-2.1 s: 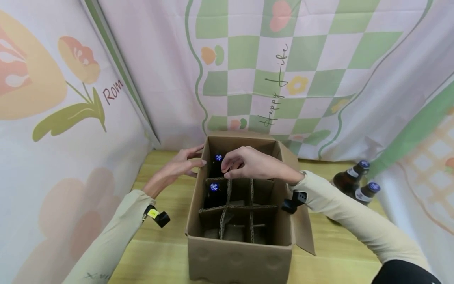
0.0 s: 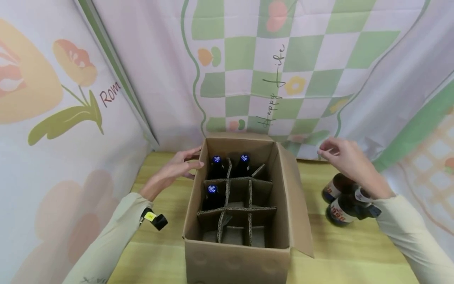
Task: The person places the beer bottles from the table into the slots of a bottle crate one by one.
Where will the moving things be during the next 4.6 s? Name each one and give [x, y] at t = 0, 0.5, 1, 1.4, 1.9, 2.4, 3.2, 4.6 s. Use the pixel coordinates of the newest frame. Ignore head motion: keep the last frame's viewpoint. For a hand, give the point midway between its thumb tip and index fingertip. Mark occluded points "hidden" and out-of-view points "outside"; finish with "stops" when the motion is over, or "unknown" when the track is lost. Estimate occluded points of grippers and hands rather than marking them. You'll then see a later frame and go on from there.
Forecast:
brown beer bottle with blue cap: [348, 207] [345, 205] [343, 203] [324, 190] [311, 176] [312, 176] [315, 176] [324, 149]

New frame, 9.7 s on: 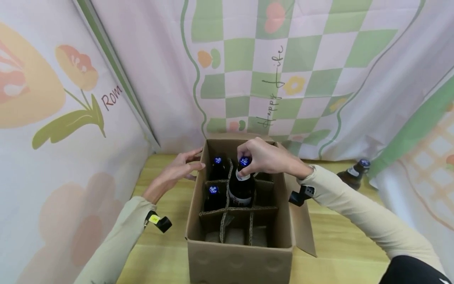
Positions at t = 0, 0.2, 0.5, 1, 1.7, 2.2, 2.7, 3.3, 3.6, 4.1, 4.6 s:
brown beer bottle with blue cap: [242, 186] [242, 188] [242, 190] [242, 192] [242, 195] stops
right hand: [250, 171] [250, 175] [249, 178] [249, 178] [248, 171] [250, 163] [265, 154] [282, 147] [287, 151] [298, 146] [315, 142]

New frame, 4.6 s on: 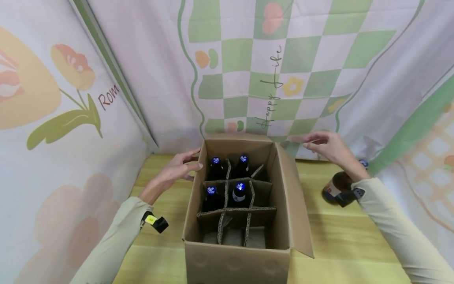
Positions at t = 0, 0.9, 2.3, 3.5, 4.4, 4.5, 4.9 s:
brown beer bottle with blue cap: [340, 185] [340, 185] [334, 172] [320, 170] [318, 165] [318, 164] [320, 160]
right hand: [313, 143] [345, 147] [353, 151] [340, 151] [332, 146] [331, 146] [334, 137]

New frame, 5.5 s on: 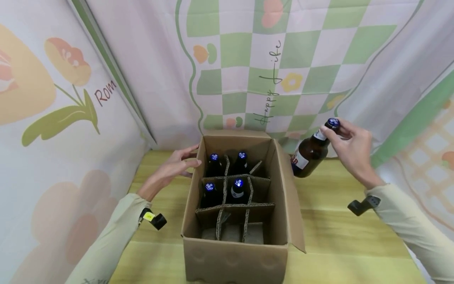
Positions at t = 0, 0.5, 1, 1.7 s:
brown beer bottle with blue cap: [312, 151] [318, 139] [311, 128] [289, 133]
right hand: [335, 125] [350, 108] [344, 90] [318, 90]

